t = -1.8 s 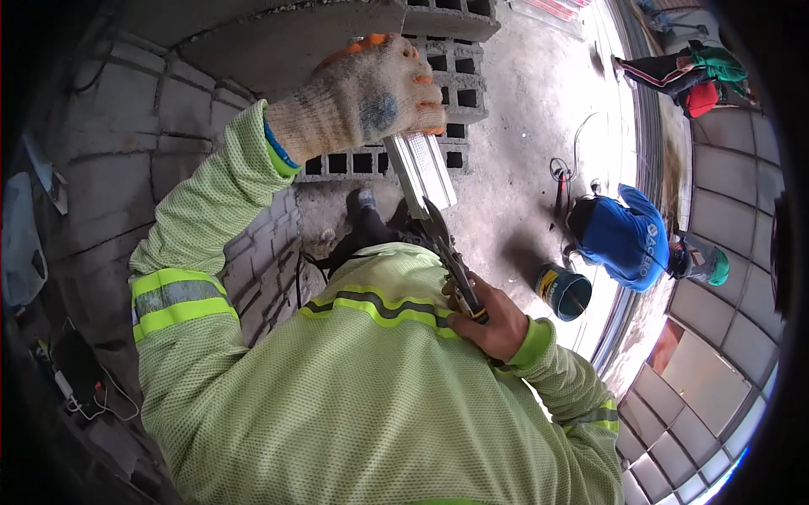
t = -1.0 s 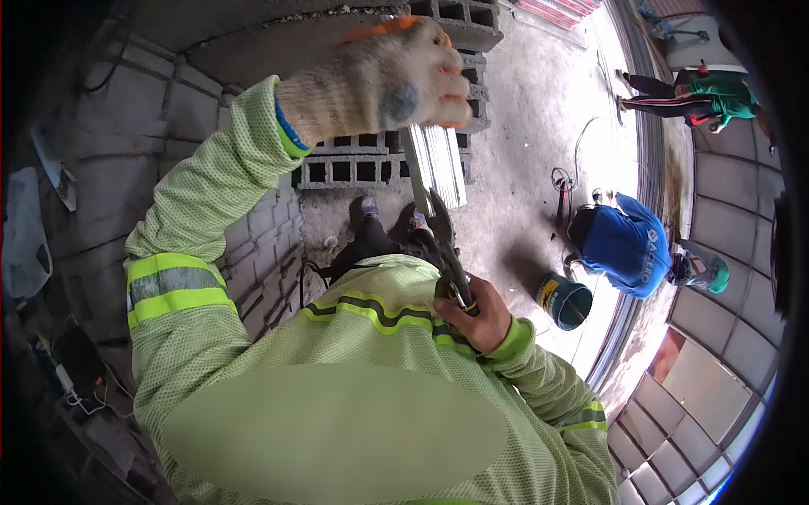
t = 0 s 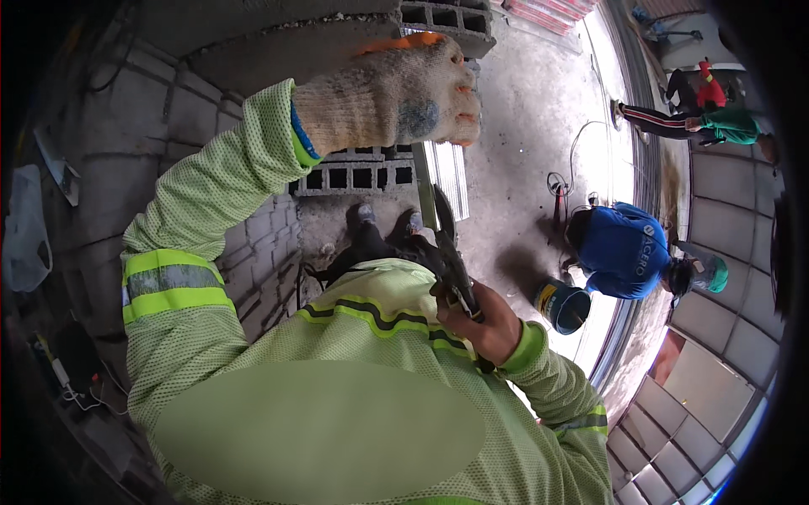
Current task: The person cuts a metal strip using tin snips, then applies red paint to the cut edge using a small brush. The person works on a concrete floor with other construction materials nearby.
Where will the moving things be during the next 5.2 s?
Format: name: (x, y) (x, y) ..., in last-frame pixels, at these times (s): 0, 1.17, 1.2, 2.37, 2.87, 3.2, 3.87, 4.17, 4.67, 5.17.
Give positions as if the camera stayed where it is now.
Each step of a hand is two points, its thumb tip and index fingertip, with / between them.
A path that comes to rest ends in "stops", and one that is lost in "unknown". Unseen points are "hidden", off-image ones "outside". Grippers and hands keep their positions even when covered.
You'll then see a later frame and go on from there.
short silver metal channel strip: (437, 154) (459, 159) (456, 159) (485, 205) (473, 201) (521, 293) (556, 410) (568, 410) (571, 408) (599, 410)
yellow-handled tin snips: (455, 268) (474, 267) (472, 267) (513, 291) (490, 351) (461, 366) (518, 424) (537, 424) (548, 427) (557, 435)
left hand: (416, 51)/(454, 52) (455, 132)/(476, 130) (455, 133)/(477, 131) (483, 196)/(491, 196) (460, 196)/(468, 195) (510, 308)/(519, 293) (544, 412)/(563, 406) (560, 409)/(576, 406) (565, 411)/(570, 405) (589, 418)/(597, 408)
right hand: (444, 313)/(442, 297) (457, 312)/(462, 314) (456, 314)/(462, 317) (506, 302)/(506, 316) (489, 354)/(479, 338) (444, 384)/(453, 364) (505, 429)/(517, 426) (528, 433)/(535, 423) (543, 430)/(544, 426) (549, 441)/(554, 430)

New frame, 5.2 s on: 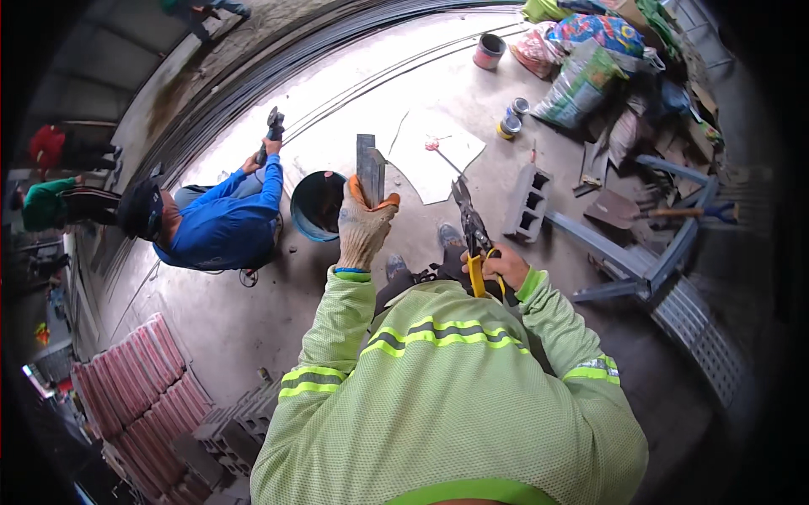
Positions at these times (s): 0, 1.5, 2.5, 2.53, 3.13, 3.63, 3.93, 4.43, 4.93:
short silver metal channel strip: (370, 183) (438, 139) (403, 132) (401, 137) (430, 136) (460, 152) (470, 165) (472, 159) (448, 163)
yellow-handled tin snips: (475, 235) (504, 194) (535, 204) (535, 207) (509, 178) (507, 157) (510, 170) (496, 172) (476, 187)
left hand: (397, 202)/(371, 184) (478, 168)/(453, 141) (447, 146)/(432, 129) (438, 147)/(428, 129) (458, 154)/(441, 142) (473, 175)/(467, 163) (493, 190)/(482, 178) (483, 168)/(486, 162) (454, 162)/(454, 166)
right hand: (485, 271)/(466, 253) (530, 225)/(513, 217) (556, 222)/(531, 205) (555, 222)/(529, 203) (524, 216)/(517, 179) (531, 188)/(520, 147) (529, 197)/(513, 172) (513, 212)/(492, 189) (496, 228)/(485, 198)

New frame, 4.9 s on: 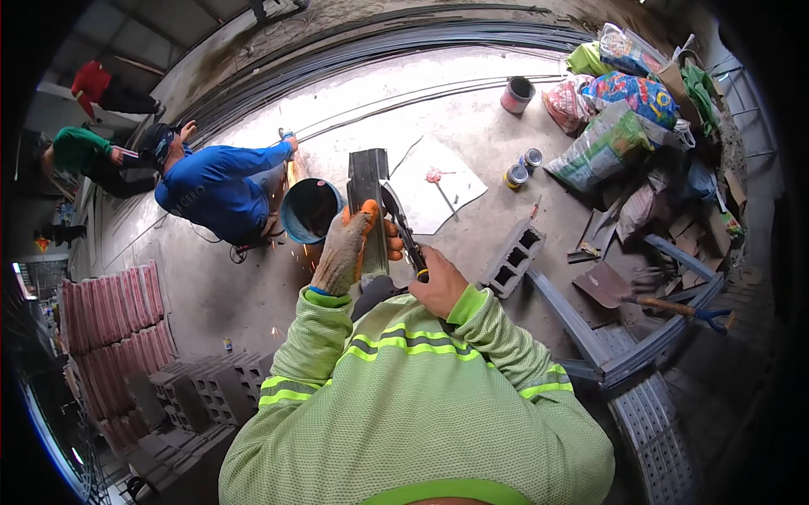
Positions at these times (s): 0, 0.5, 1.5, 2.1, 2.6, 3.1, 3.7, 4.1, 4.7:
short silver metal channel strip: (369, 210) (385, 221) (391, 226) (392, 237) (380, 223) (393, 231) (392, 222) (386, 229) (380, 222)
yellow-handled tin snips: (407, 236) (412, 241) (414, 244) (412, 255) (405, 242) (413, 244) (410, 236) (406, 244) (403, 238)
left hand: (371, 210)/(379, 213) (389, 225)/(389, 229) (395, 230)/(398, 235) (396, 240)/(396, 246) (382, 227)/(383, 230) (394, 231)/(397, 236) (398, 228)/(400, 234) (392, 223)/(396, 222) (387, 230)/(393, 216)
right hand: (412, 281)/(416, 249) (410, 281)/(410, 256) (400, 274)/(410, 256) (394, 279)/(403, 263) (387, 258)/(395, 253) (393, 270)/(401, 256) (385, 253)/(398, 245) (382, 273)/(392, 256) (392, 282)/(393, 251)

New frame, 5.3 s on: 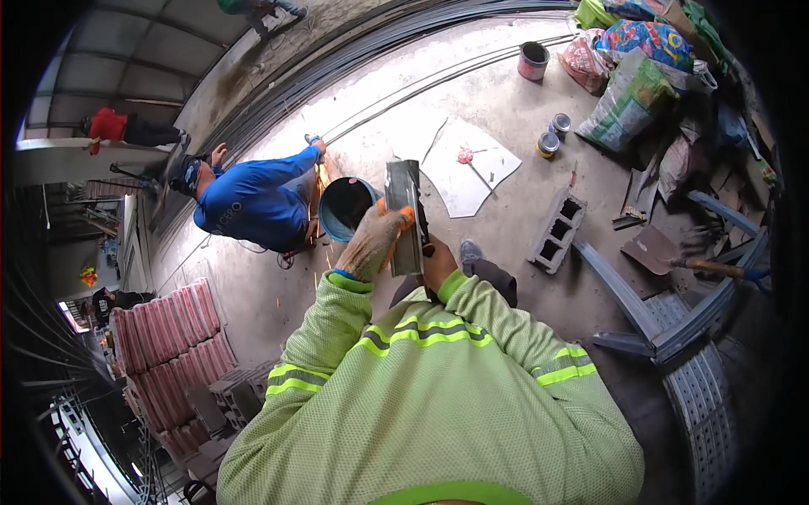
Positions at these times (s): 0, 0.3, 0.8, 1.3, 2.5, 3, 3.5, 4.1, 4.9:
short silver metal channel strip: (404, 216) (406, 224) (402, 224) (354, 216) (510, 176) (508, 177) (480, 178) (481, 163) (502, 152)
yellow-handled tin snips: (422, 227) (425, 235) (423, 236) (525, 242) (535, 188) stops
thin mixing stick with red-coated tip: (480, 175) (480, 175) (480, 175) (480, 175) (480, 175) (473, 174) (464, 173) (463, 171) (445, 170)
left hand: (409, 217)/(411, 208) (407, 230)/(412, 220) (408, 225)/(415, 221) (357, 215)/(357, 209) (500, 178)/(505, 185) (481, 180)/(477, 185) (468, 180)/(467, 183) (461, 179)/(461, 184) (442, 180)/(441, 185)
right hand: (410, 254)/(408, 249) (414, 253)/(415, 246) (408, 248)/(415, 250) (518, 225)/(518, 235) (504, 191)/(514, 184) (508, 190)/(515, 178) (479, 182)/(485, 182) (481, 170)/(488, 164) (511, 158)/(504, 146)

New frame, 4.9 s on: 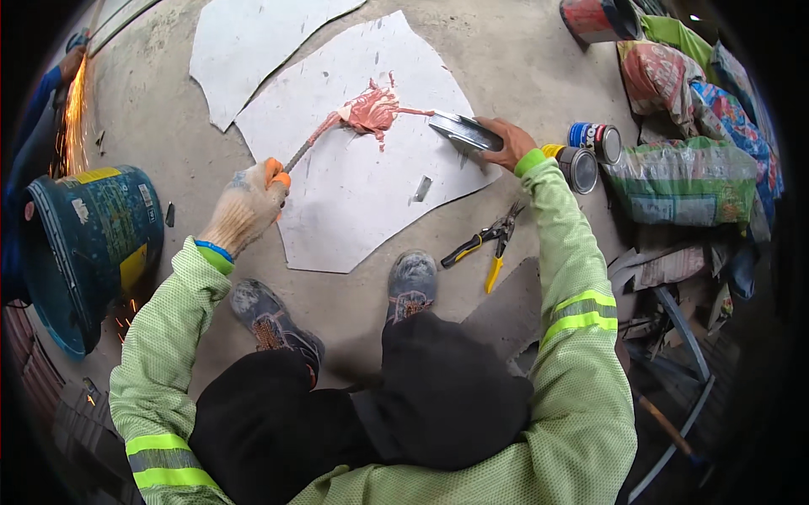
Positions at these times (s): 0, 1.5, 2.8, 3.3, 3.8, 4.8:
short silver metal channel strip: (465, 131) (415, 123) (404, 137) (397, 100) (384, 129) (380, 118)
left hand: (283, 180)/(277, 189) (294, 180)/(293, 187) (297, 176)/(297, 184) (310, 182)/(311, 189) stops
right hand: (483, 155)/(477, 121) (427, 160)/(422, 111) (408, 164)/(410, 135) (401, 113)/(417, 109) (399, 142)/(404, 133) (386, 144)/(397, 127)

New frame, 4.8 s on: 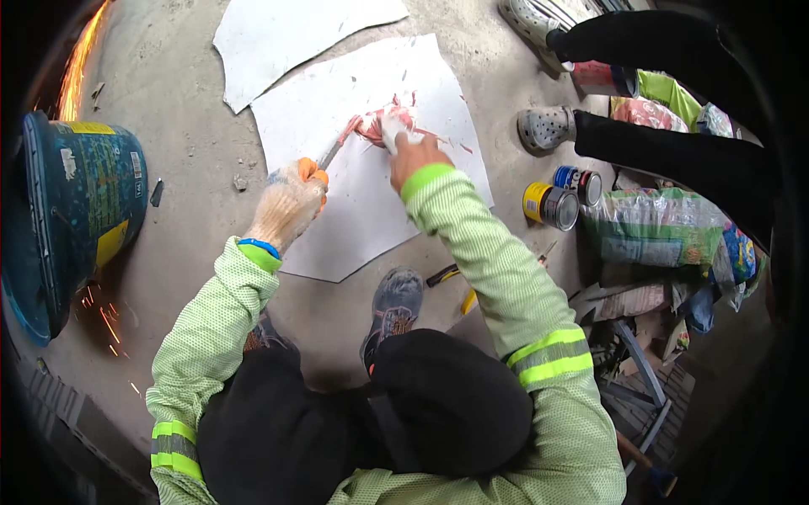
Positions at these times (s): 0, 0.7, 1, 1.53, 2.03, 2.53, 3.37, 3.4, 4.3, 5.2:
short silver metal channel strip: (396, 134) (398, 140) (402, 107) (400, 136) (413, 127) (404, 158) (406, 154) (401, 154) (408, 188) (409, 147)
thin mixing stick with red-coated tip: (330, 153) (328, 154) (323, 155) (316, 157) (313, 158) (316, 157) (321, 154) (318, 154) (347, 155) (341, 160)
left hand: (321, 182)/(319, 189) (321, 176)/(321, 190) (317, 180)/(324, 186) (299, 176)/(311, 179) (299, 182)/(311, 182) (303, 176)/(309, 185) (304, 177)/(311, 183) (304, 177)/(311, 183) (335, 179)/(338, 187) (322, 182)/(328, 190)
right hand: (399, 161)/(409, 146) (402, 145)/(424, 142) (406, 118)/(427, 125) (424, 146)/(414, 134) (437, 137)/(429, 126) (408, 176)/(414, 154) (410, 161)/(410, 140) (408, 163)/(405, 144) (424, 170)/(399, 165) (407, 180)/(410, 153)

